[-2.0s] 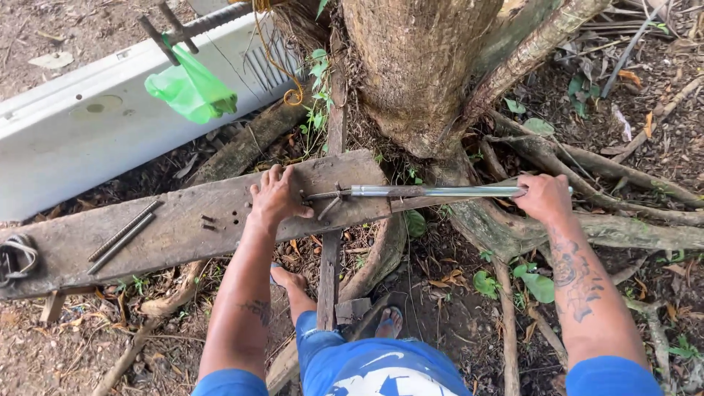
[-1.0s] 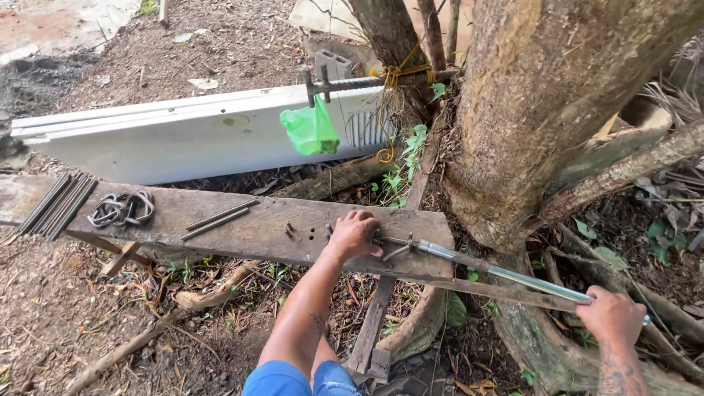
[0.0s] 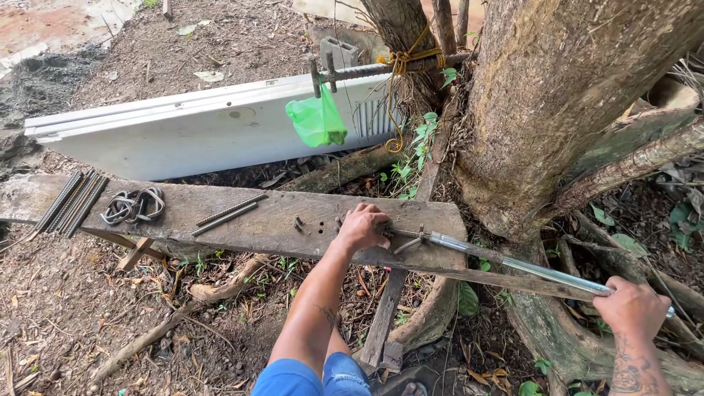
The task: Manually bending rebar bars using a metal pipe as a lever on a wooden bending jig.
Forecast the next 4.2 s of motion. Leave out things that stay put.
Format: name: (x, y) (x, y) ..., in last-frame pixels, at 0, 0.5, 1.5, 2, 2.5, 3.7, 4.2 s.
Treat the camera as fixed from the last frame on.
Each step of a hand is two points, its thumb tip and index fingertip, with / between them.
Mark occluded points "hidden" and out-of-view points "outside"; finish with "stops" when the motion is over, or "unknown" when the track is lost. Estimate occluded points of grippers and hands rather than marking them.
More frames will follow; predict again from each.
silver metal pipe: (548, 274) (551, 274) (548, 273) (549, 275) (541, 278) (523, 282) (530, 286)
short bent rebar piece: (404, 232) (404, 232) (401, 232) (402, 233) (406, 231) (414, 228) (417, 248)
left hand: (386, 250)/(390, 220) (388, 251)/(391, 222) (387, 251)/(391, 222) (387, 254)/(393, 228) (383, 251)/(391, 226) (383, 254)/(389, 229) (389, 262)/(394, 235)
right hand: (599, 296)/(608, 296) (602, 295)/(608, 298) (599, 296)/(606, 301) (601, 296)/(609, 300) (595, 293)/(600, 290) (601, 305)/(602, 309) (610, 323)/(613, 327)

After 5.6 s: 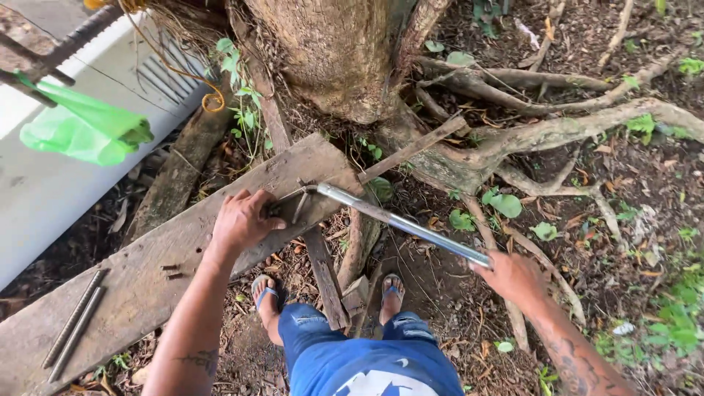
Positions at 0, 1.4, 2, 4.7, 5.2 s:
silver metal pipe: (416, 229) (388, 248) (382, 266) (311, 248) (297, 246)
short bent rebar piece: (288, 196) (280, 182) stops
left hand: (287, 229)/(272, 199) (437, 349)/(421, 333) (440, 349)/(417, 346) (267, 348)/(266, 340) (247, 349)/(242, 337)
right hand: (477, 268)/(490, 267) (437, 370)/(439, 363) (427, 364)/(427, 348) unknown

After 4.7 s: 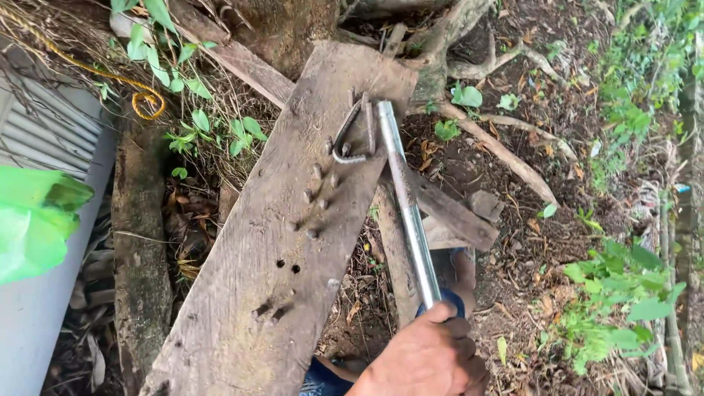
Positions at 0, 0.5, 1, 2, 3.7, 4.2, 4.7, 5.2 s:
silver metal pipe: (414, 229) (406, 232) (385, 255) (408, 298) (464, 322) (367, 344) (418, 359) (492, 261)
left hand: (465, 385)/(456, 376) outside outside outside unknown

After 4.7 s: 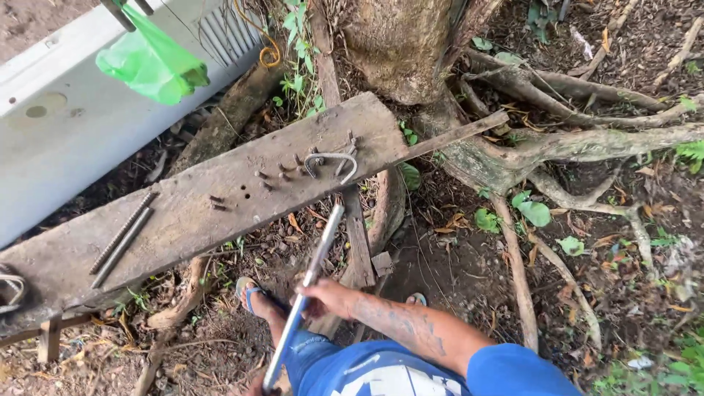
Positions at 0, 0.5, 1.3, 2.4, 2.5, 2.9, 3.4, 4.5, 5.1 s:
silver metal pipe: (305, 295) (372, 261) (358, 270) (345, 279) (348, 281) (349, 284) (348, 295) (348, 289) (347, 288)
short bent rebar piece: (330, 157) (330, 157) (249, 246) hidden hidden hidden hidden hidden hidden
left hand: (275, 380)/(268, 367) (331, 259)/(321, 250) (259, 256)/(265, 256) (143, 328)/(115, 327) (198, 358)/(180, 354) outside (267, 355)/(261, 351) (279, 354)/(271, 349) (278, 367)/(269, 361)
right hand: (300, 289)/(296, 302) (350, 266)/(355, 272) (337, 276)/(347, 273) (326, 286)/(338, 277) (327, 287)/(338, 278) (332, 291)/(339, 279) (324, 304)/(336, 292) (325, 300)/(342, 288) (325, 297)/(341, 286)

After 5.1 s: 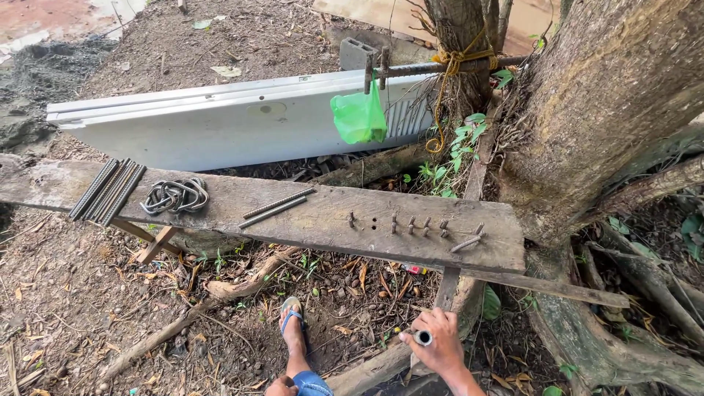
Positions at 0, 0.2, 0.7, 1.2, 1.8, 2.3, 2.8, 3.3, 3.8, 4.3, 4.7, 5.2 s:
silver metal pipe: (421, 339) (420, 339) (420, 337) (418, 337) (418, 337) (417, 338) (418, 337) (426, 327) (449, 327) (464, 338) (453, 329) (466, 320)
left hand: (299, 387)/(293, 377) (303, 384)/(297, 375) (307, 373)/(301, 366) (305, 377)/(299, 371) (307, 374)/(302, 368) (310, 373)/(306, 367) (314, 369)/(311, 363) (407, 365)/(407, 354) (421, 338)/(412, 323) (451, 350)/(447, 322) (476, 341)/(463, 301) (480, 333)/(462, 300)
right hand: (400, 335)/(415, 335) (399, 336)/(413, 334) (399, 334)/(414, 332) (398, 333)/(412, 331) (399, 333)/(414, 331) (398, 333)/(412, 331) (397, 334)/(411, 329) (406, 323)/(419, 328) (460, 312)/(447, 317) (494, 324)/(478, 335) (482, 313)/(468, 321) (492, 309)/(473, 323)

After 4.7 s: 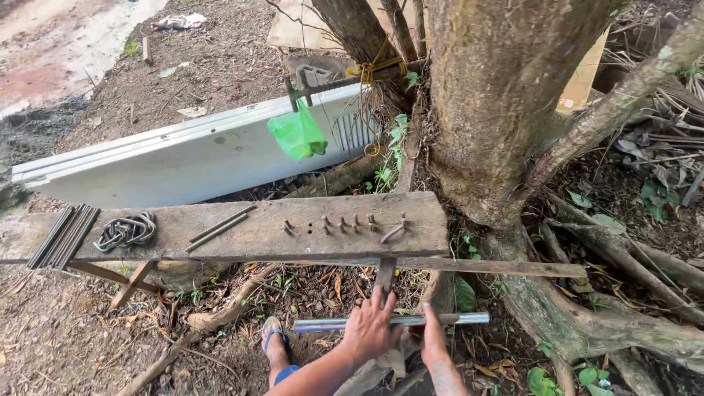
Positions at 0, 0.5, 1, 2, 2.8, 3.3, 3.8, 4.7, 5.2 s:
silver metal pipe: (392, 322) (401, 312) (401, 306) (398, 308) stops
left hand: (401, 330)/(388, 292) (407, 321)/(390, 292) (398, 313)/(390, 296) (391, 318)/(387, 297) (390, 315)/(386, 295) stops
right hand: (428, 304)/(417, 315) (430, 298)/(417, 315) (430, 285)/(416, 304) (421, 306)/(418, 331) (413, 253)/(426, 234) (413, 250)/(425, 235) (420, 213)/(439, 206) stops

